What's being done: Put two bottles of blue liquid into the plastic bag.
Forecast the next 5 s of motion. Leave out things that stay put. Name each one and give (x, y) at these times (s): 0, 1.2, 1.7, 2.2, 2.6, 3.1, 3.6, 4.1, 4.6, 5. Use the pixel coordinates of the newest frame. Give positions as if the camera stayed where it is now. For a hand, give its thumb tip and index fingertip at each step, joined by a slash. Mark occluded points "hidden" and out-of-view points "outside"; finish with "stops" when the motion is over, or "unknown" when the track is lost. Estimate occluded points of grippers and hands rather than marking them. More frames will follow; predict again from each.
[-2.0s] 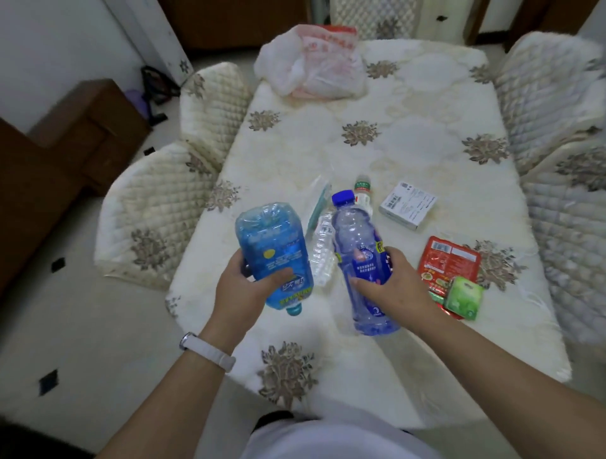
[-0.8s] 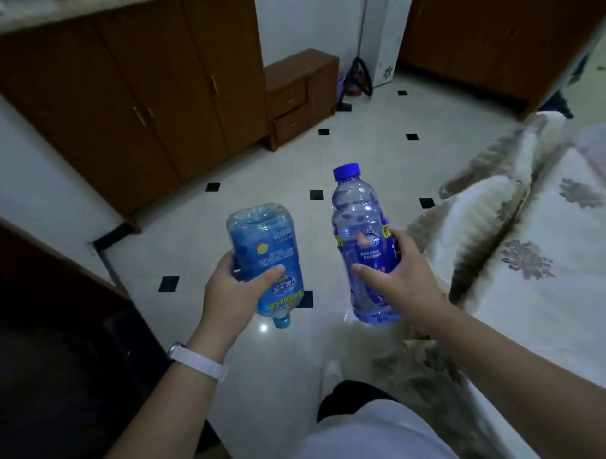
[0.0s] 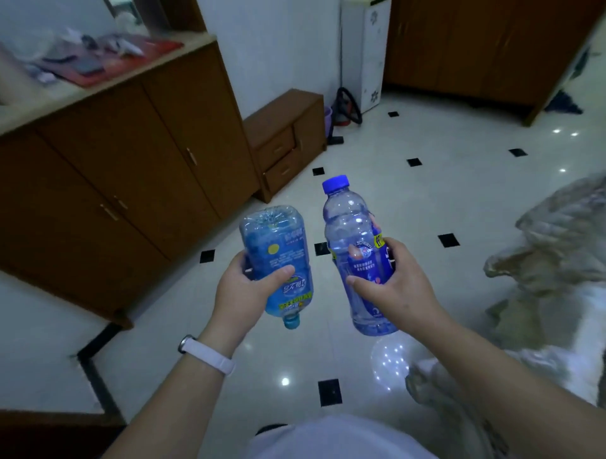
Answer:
light blue mouthwash bottle: (277, 263) (390, 125) (473, 75) (539, 65) (598, 78) outside outside outside outside outside
dark blue drink bottle with blue cap: (360, 259) (438, 140) (521, 90) (569, 83) outside outside outside outside outside outside
left hand: (291, 268)/(272, 250) (394, 113)/(393, 106) (480, 62)/(480, 55) (542, 44)/(545, 41) (603, 52)/outside outside outside outside outside outside
right hand: (348, 281)/(371, 245) (422, 133)/(447, 130) (505, 84)/(536, 77) (554, 69)/(583, 67) (599, 80)/outside outside outside outside outside outside

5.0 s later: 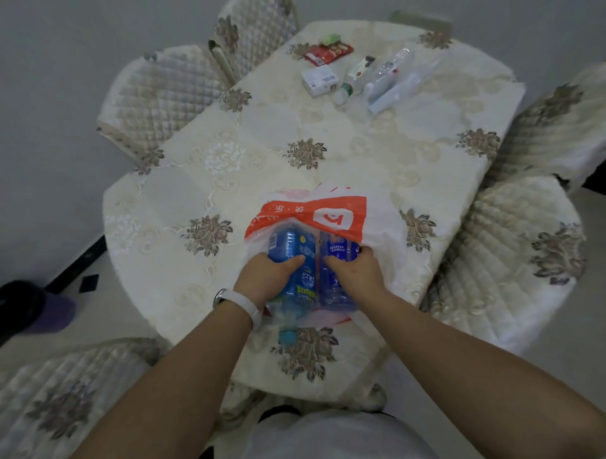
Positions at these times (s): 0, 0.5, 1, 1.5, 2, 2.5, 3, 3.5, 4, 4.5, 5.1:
light blue mouthwash bottle: (293, 274) (299, 254) (296, 247) (293, 243) (293, 243) (293, 243) hidden hidden hidden hidden hidden
left hand: (303, 256)/(287, 262) (305, 225)/(280, 220) (291, 271)/(283, 244) (335, 333)/(344, 297) (567, 456)/(595, 417) outside outside outside outside outside outside
right hand: (325, 258)/(347, 250) (320, 245)/(342, 242) (321, 276)/(332, 275) (368, 336)/(389, 317) outside outside outside outside outside outside outside

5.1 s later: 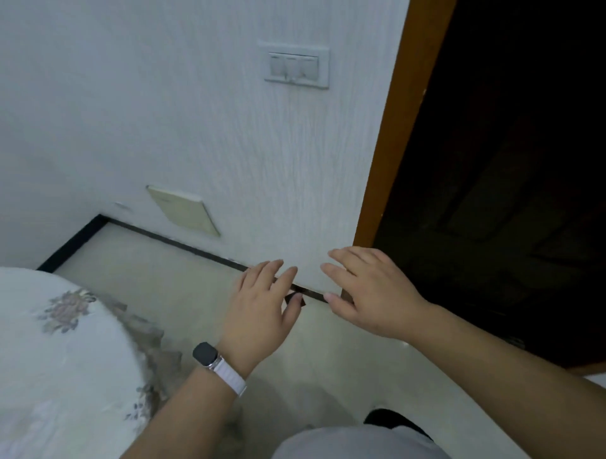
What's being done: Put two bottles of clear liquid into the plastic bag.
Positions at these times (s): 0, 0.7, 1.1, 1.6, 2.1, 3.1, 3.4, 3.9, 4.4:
left hand: (295, 294)/(288, 272) (222, 209)/(205, 200) (130, 219)/(112, 216) (14, 231)/outside outside outside outside outside outside
right hand: (329, 294)/(329, 271) (248, 194)/(239, 186) (159, 200)/(152, 195) (40, 204)/(34, 202) outside outside outside outside outside

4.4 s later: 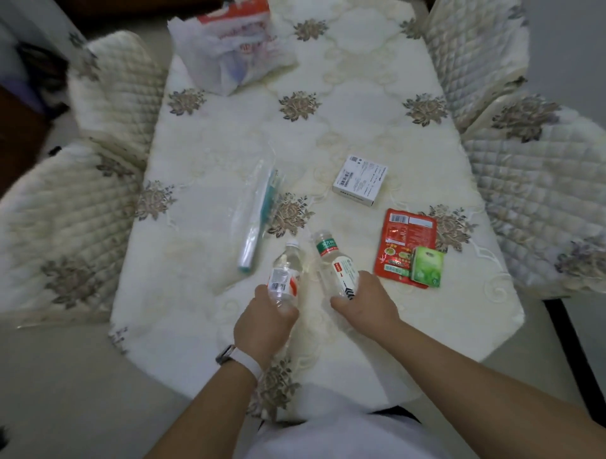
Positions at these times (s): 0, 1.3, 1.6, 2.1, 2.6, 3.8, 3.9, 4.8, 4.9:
clear water bottle with red and white label: (283, 286) outside outside outside outside outside outside outside outside
clear tea bottle with green neck band: (338, 274) outside outside outside outside outside outside outside outside
left hand: (290, 299)/(274, 298) outside outside outside outside outside outside outside outside
right hand: (330, 298)/(353, 281) outside outside outside outside outside outside outside outside

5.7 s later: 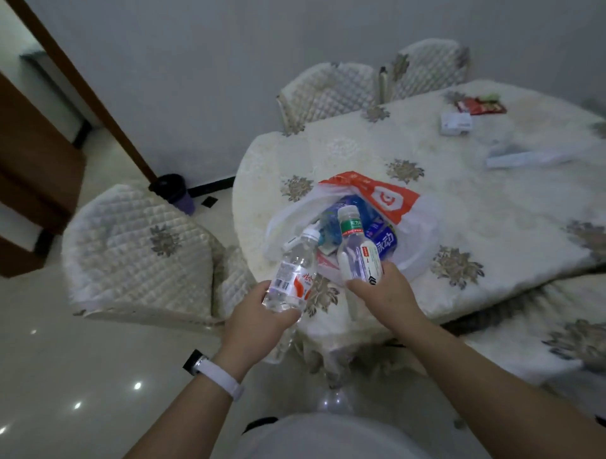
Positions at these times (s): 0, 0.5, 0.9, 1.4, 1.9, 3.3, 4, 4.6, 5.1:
clear water bottle with red and white label: (292, 287) (281, 212) (282, 192) (305, 182) (304, 194) (288, 221) hidden hidden hidden
clear tea bottle with green neck band: (359, 257) (354, 225) (340, 208) (351, 198) (358, 214) (352, 246) hidden hidden hidden
left hand: (301, 308)/(291, 291) (291, 233)/(285, 229) (295, 217)/(290, 217) (324, 199)/(320, 198) (307, 216)/(312, 207) (387, 327)/(416, 309) outside outside outside
right hand: (349, 281)/(367, 271) (350, 240)/(364, 247) (346, 222)/(361, 231) (352, 206)/(374, 215) (358, 225)/(383, 230) (416, 376)/(451, 375) outside outside outside

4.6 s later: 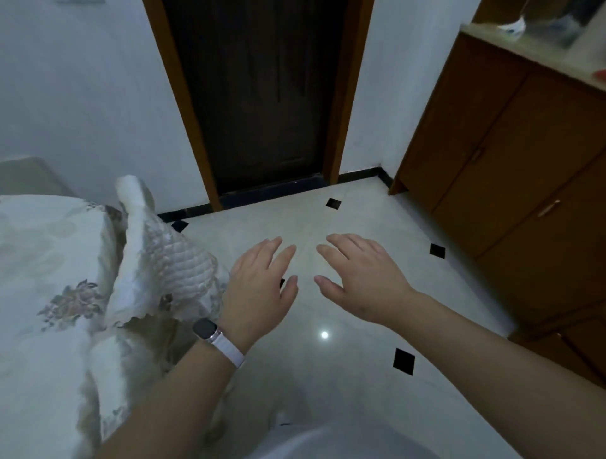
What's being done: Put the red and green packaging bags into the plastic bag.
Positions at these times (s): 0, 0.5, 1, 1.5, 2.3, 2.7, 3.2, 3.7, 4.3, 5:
left hand: (291, 275)/(287, 249) (273, 190)/(269, 171) (263, 126)/(255, 115) (189, 100)/(181, 93) (80, 77)/(66, 76) (23, 81)/(4, 85) outside outside outside outside
right hand: (320, 277)/(325, 251) (299, 184)/(301, 177) (281, 105)/(276, 106) (200, 87)/(197, 84) (91, 67)/(85, 70) (33, 70)/(21, 74) outside outside outside outside

